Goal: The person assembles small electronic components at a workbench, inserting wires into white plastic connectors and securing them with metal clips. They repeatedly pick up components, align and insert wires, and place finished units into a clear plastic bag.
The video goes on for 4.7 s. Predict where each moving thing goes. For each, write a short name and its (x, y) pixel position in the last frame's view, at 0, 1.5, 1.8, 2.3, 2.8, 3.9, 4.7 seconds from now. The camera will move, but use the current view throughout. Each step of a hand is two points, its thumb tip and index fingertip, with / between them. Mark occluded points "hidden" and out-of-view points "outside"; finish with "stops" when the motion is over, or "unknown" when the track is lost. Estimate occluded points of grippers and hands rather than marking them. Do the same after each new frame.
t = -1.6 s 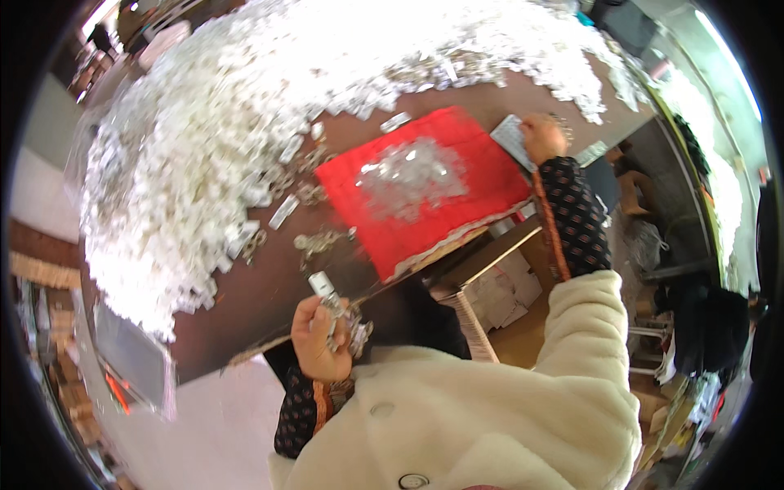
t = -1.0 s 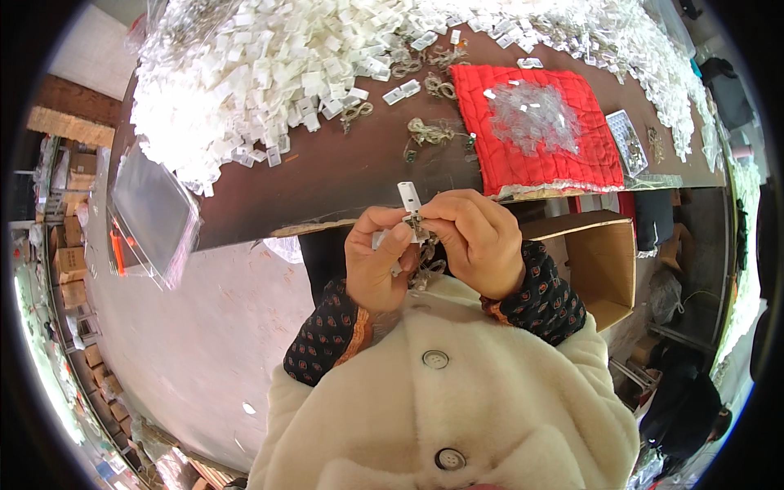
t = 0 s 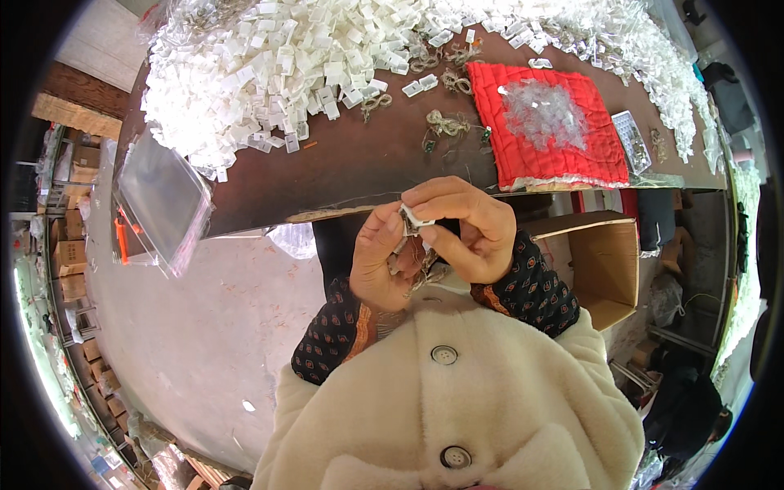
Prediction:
bundle of wires with white connectors: (414, 235) (436, 224) (445, 226) (431, 232) (367, 185) hidden hidden
left hand: (387, 215)/(402, 214) (415, 207)/(422, 200) (420, 218)/(424, 207) (417, 223)/(416, 213) (342, 162)/(348, 156) (387, 110)/(389, 108) (390, 145)/(383, 147)
right hand: (423, 225)/(418, 210) (533, 144)/(533, 142) (462, 203)/(460, 200) (451, 213)/(452, 207) (456, 206)/(451, 192) (491, 183)/(487, 172) (468, 160)/(473, 135)

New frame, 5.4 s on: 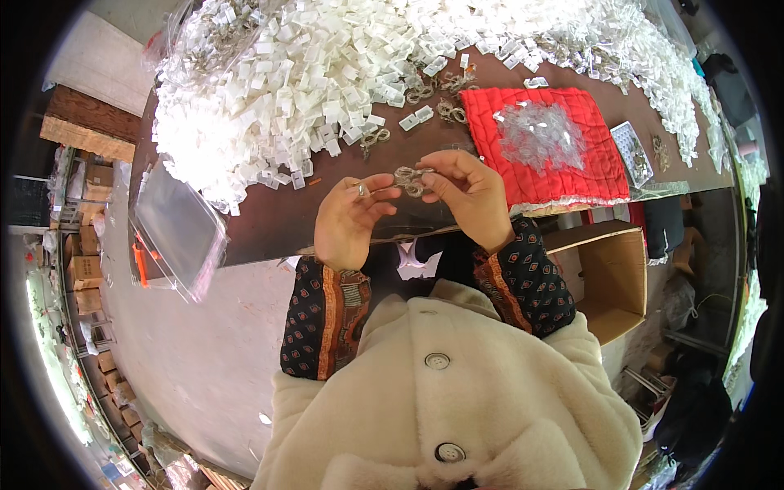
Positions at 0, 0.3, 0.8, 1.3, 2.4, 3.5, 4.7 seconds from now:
figure-eight coiled wire: (407, 179) (399, 199) (390, 189) (379, 178) stops
figure-eight coiled wire: (414, 187) (403, 205) (399, 214) (401, 182) (442, 250) (403, 231) (419, 204)
left hand: (350, 187)/(367, 190) (351, 192)/(368, 191) (381, 192)/(380, 182) (369, 189)/(363, 170) (394, 255)/(393, 236) (364, 219)/(363, 207) (288, 160)/(279, 157)
right hand: (429, 178)/(424, 163) (420, 191)/(416, 170) (412, 199)/(408, 164) (418, 187)/(422, 165) (420, 259)/(417, 244) (421, 233)/(413, 225) (431, 210)/(429, 201)

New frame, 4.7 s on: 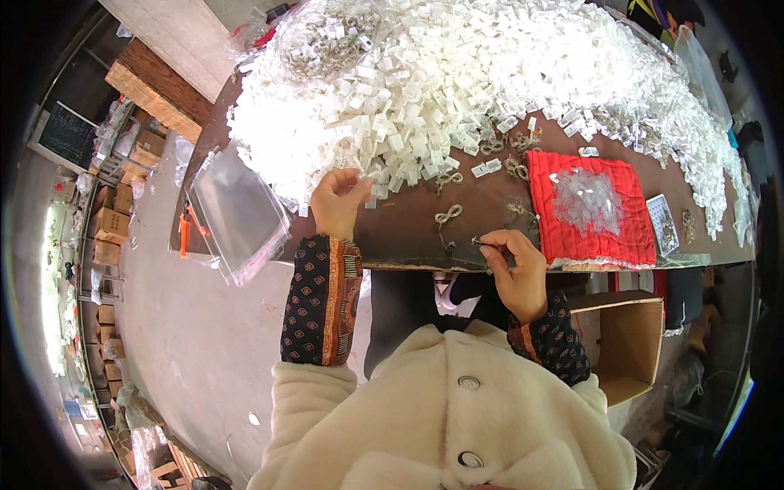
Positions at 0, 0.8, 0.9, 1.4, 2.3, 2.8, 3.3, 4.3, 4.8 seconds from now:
figure-eight coiled wire: (448, 214) (448, 214) (448, 214) (448, 214) (448, 214) (448, 214) (448, 214) (453, 206) (476, 201)
figure-eight coiled wire: (480, 243) (489, 267) (489, 267) (461, 286) (476, 268) (480, 266) (473, 263) hidden hidden
white hinged plastic connector casing: hidden (439, 248) (442, 252) (430, 247) (427, 251) (428, 249) (431, 242) (490, 183) (490, 183)
left hand: (366, 179)/(357, 174) (447, 265)/(436, 246) (450, 268)/(438, 249) (431, 268)/(416, 254) (436, 270)/(418, 261) (441, 271)/(422, 259) (437, 260)/(426, 248) (443, 201)/(446, 184) (482, 210)/(476, 188)
right hand: (489, 249)/(489, 241) (469, 262)/(472, 250) (469, 262)/(471, 252) (452, 279)/(447, 257) (452, 276)/(460, 256) (456, 270)/(463, 256) (455, 268)/(455, 249) (474, 238)/(470, 226) (503, 216)/(511, 203)

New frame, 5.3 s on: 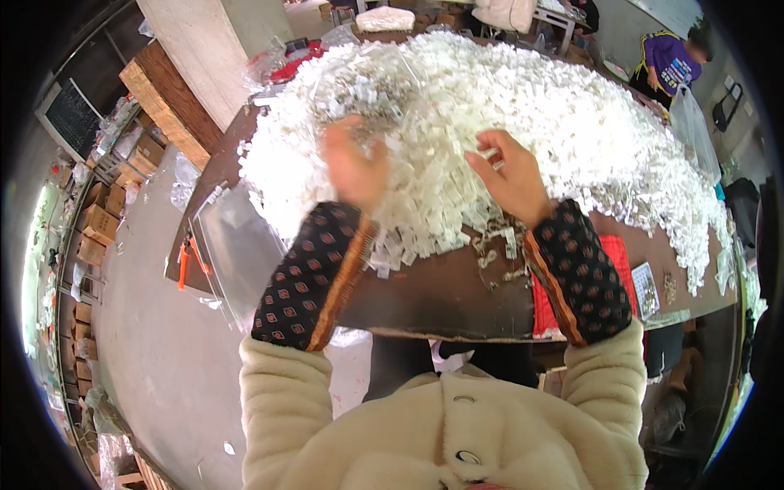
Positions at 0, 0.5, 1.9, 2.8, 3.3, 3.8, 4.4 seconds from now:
clear plastic bag full of wired connectors: (361, 93) (341, 80) (424, 260) (424, 281) stops
clear plastic bag: hidden hidden hidden (627, 158) (606, 271) (617, 247) (614, 238)
left hand: (377, 142)/(360, 125) (283, 73)/(285, 73) (361, 245)/(357, 226) (388, 341)/(364, 307) (643, 241)/(629, 173) (598, 208)/(594, 211) (582, 193)/(586, 198)
right hand: (470, 160)/(481, 142) (407, 38)/(404, 40) (449, 239)/(448, 228) (654, 150)/(654, 145) (611, 262)/(619, 248) (644, 257)/(667, 253) (656, 240)/(651, 256)

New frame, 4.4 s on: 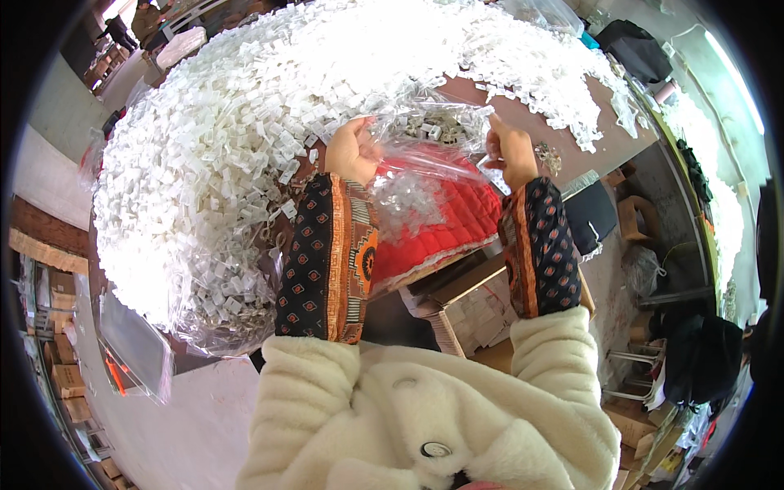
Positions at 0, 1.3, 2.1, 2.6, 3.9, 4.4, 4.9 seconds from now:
clear plastic bag: (431, 141) (403, 134) (406, 144) stops
bunch of assembled wired white connectors: hidden hidden hidden (240, 284) (227, 315) (239, 299) (229, 314)
small bunch of assembled wired white connectors: hidden hidden hidden hidden (208, 357) (229, 348) (223, 356)
left hand: (360, 117)/(368, 119) (442, 174)/(438, 170) (265, 356)/(254, 332) (232, 335)/(259, 311) (190, 319)/(207, 309) (240, 337)/(225, 307) (245, 350)/(205, 318)
right hand: (492, 116)/(492, 137) (442, 101)/(425, 88) (257, 306)/(232, 273) (246, 290)/(234, 280) (252, 307)/(223, 289) (236, 294)/(225, 284) (234, 281)/(210, 285)

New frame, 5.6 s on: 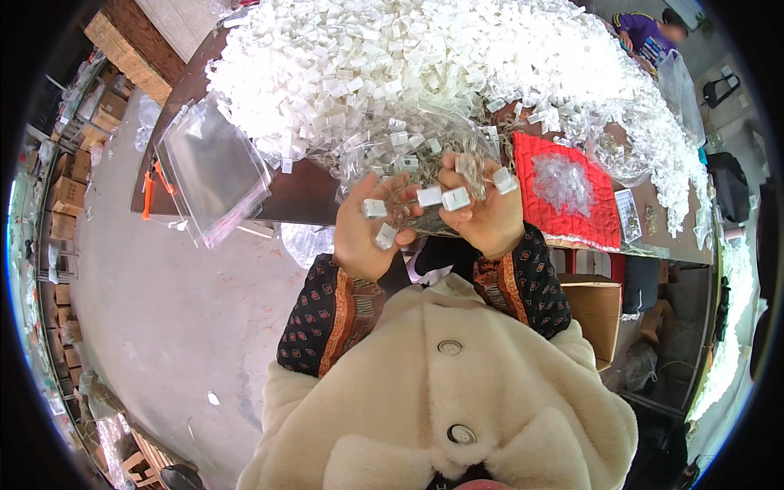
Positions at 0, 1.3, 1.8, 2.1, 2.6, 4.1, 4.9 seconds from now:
bunch of assembled wired white connectors: (466, 184) (560, 197) hidden hidden hidden hidden hidden
small bunch of assembled wired white connectors: (385, 214) (389, 207) (383, 205) (386, 224) (388, 252) (409, 236) (403, 235)
left hand: (370, 174)/(405, 178) (372, 159)/(402, 171) (370, 160)/(395, 168) (376, 187)/(399, 185) (382, 212)/(402, 209) (395, 204)/(406, 206) (392, 201)/(403, 205)
right hand: (477, 160)/(457, 162) (569, 166)/(517, 156) (624, 143)/(624, 136) (589, 163)/(579, 149) (399, 184)/(391, 162) (404, 177)/(409, 151) (438, 160)/(441, 143)

